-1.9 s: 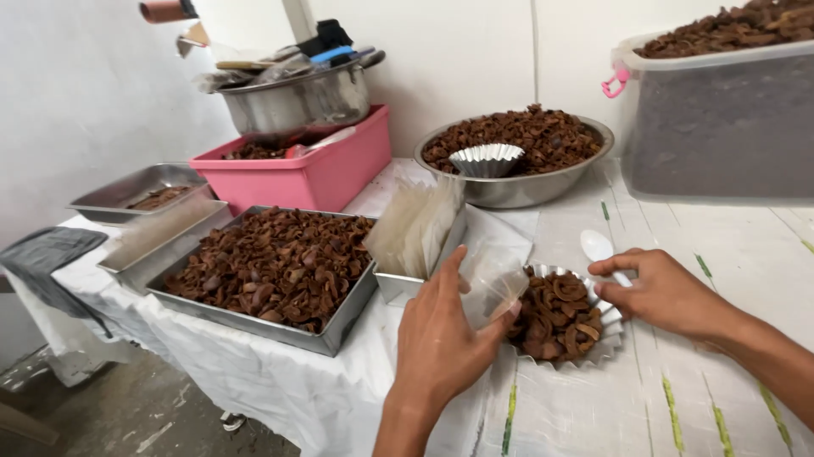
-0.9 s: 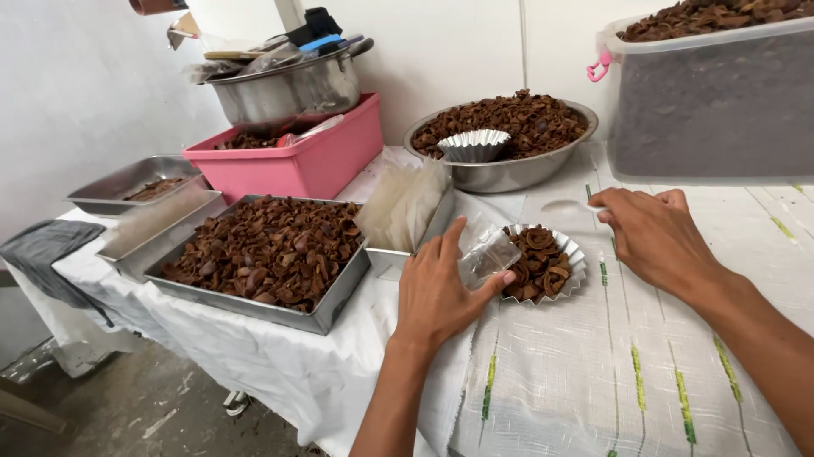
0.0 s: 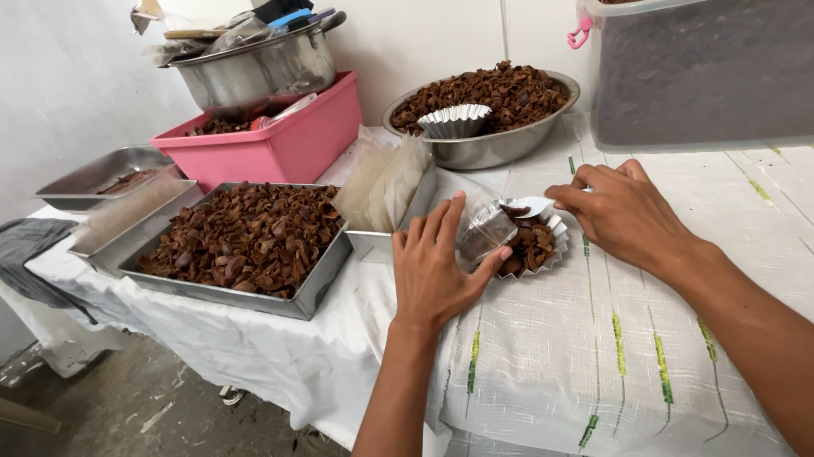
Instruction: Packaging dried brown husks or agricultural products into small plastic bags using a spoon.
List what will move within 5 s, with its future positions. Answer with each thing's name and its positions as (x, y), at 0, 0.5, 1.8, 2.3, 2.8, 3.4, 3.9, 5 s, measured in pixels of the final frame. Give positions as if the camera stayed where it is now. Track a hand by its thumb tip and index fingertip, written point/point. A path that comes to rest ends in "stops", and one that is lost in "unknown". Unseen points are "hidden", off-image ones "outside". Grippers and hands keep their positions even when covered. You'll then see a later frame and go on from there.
white plastic spoon: (539, 203) (548, 186) (536, 213) (525, 221) (522, 199) (545, 207) (543, 208) (542, 188)
right hand: (562, 214)/(549, 195) (582, 182)/(550, 175) (559, 208)/(552, 206) (546, 218)/(539, 216) (550, 194)/(532, 186) (577, 206)/(558, 197) (566, 211)/(554, 199) (578, 183)/(550, 178)

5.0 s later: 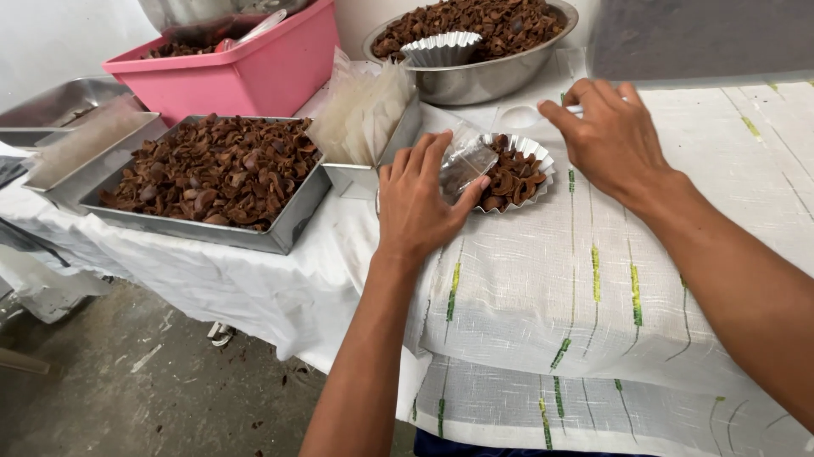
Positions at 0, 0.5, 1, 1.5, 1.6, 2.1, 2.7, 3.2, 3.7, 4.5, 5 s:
white plastic spoon: (532, 116) (523, 146) (510, 136) (515, 141) (519, 142) (525, 146) (499, 141) (529, 144) (530, 147) (510, 135) (512, 150)
right hand: (569, 109)/(540, 104) (550, 136)/(541, 139) (541, 129)/(523, 124) (555, 133)/(526, 132) (550, 135)/(528, 140) (553, 140)/(546, 146) (544, 135)/(512, 128) (552, 142)/(543, 131) (547, 146)/(544, 135) (558, 132)/(523, 123) (549, 143)/(534, 146)

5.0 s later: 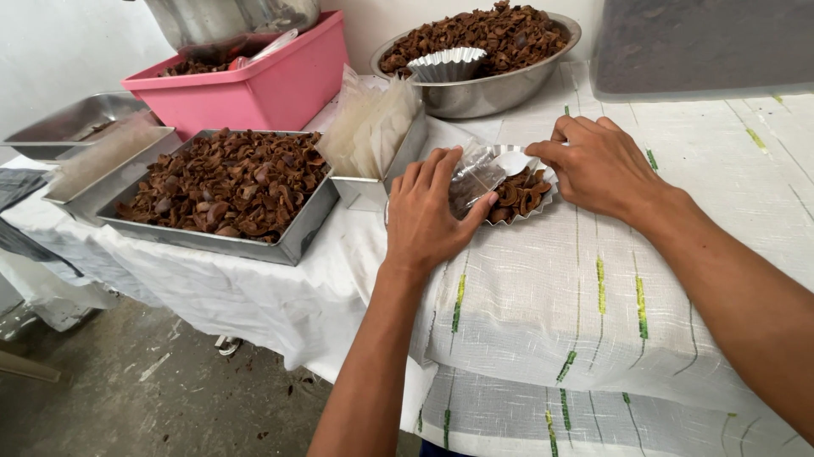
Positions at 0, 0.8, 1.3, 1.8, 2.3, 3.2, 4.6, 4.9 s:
white plastic spoon: (519, 161) (526, 162) (529, 158) (530, 143) (531, 152) (532, 163) (533, 185) (521, 184)
right hand: (555, 154)/(540, 158) (563, 161)/(538, 152) (562, 157)/(542, 149) (565, 146)/(541, 134) (584, 146)/(541, 141) (555, 157)/(544, 154) (554, 181)/(546, 171) (542, 182)/(534, 174)

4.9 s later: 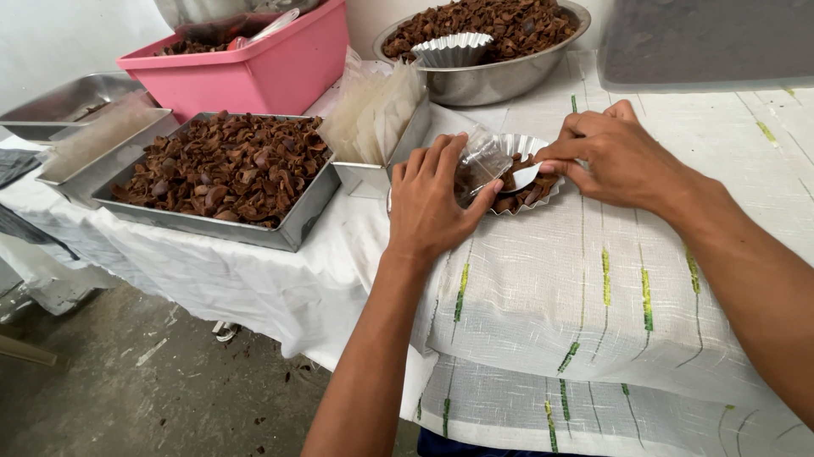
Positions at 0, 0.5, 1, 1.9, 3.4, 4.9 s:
white plastic spoon: (528, 174) (542, 128) (535, 154) (519, 133) (543, 131) (534, 155)
right hand: (549, 171)/(541, 164) (562, 122)/(557, 115) (559, 152)/(549, 144) (550, 128)/(535, 121) (571, 130)/(556, 122) (554, 159)/(546, 153)

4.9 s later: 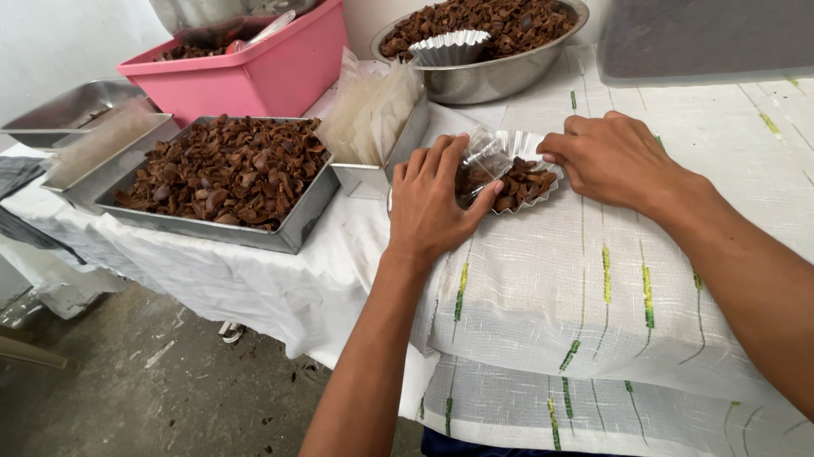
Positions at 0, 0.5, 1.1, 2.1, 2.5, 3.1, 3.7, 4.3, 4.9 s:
white plastic spoon: (534, 151) (538, 144) (542, 145) (531, 121) (532, 161) (535, 146) (521, 171) (539, 146) (525, 156)
right hand: (554, 154)/(547, 149) (570, 144)/(556, 139) (557, 142)/(562, 133) (557, 116)/(554, 113) (551, 157)/(553, 156) (558, 138)/(563, 132) (544, 164)/(546, 162) (555, 150)/(558, 140) (547, 152)/(543, 150)

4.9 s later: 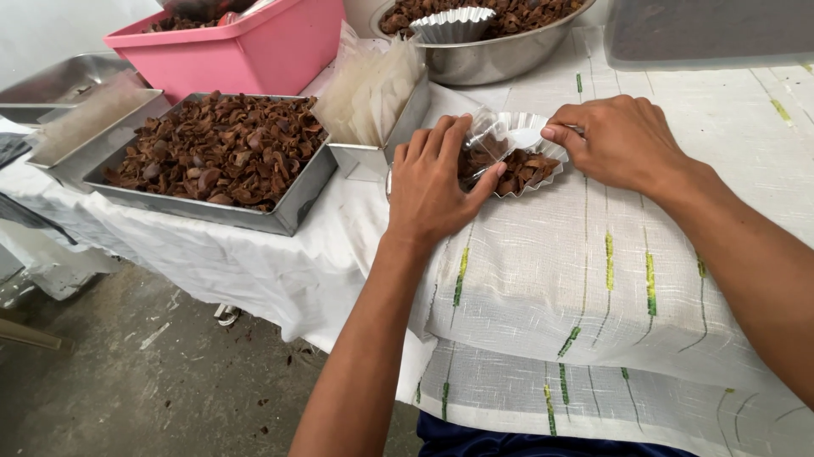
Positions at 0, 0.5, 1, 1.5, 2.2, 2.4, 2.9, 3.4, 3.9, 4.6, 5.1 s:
white plastic spoon: (532, 137) (531, 141) (538, 116) (516, 116) (542, 114) (538, 129) (536, 137) (534, 138) (537, 137) (537, 137) (543, 116)
small clear plastic bag: (483, 145) (484, 146) (484, 146) (485, 148) (443, 130) (465, 126) (479, 133) (479, 135) stops
left hand: (501, 166)/(466, 116) (501, 166)/(467, 116) (502, 166)/(467, 117) (503, 168)/(466, 116) (473, 139)/(417, 98) (491, 144)/(443, 102) (499, 151)/(457, 105) (500, 154)/(457, 107) (502, 155)/(460, 111) stops
right hand: (554, 132)/(550, 131) (553, 140)/(553, 140) (561, 110)/(569, 111) (535, 104)/(540, 100) (562, 109)/(564, 104) (563, 135)/(557, 119) (566, 132)/(558, 133) (558, 136)/(556, 137) (568, 135)/(560, 133) (564, 136)/(559, 137) (573, 112)/(576, 115)

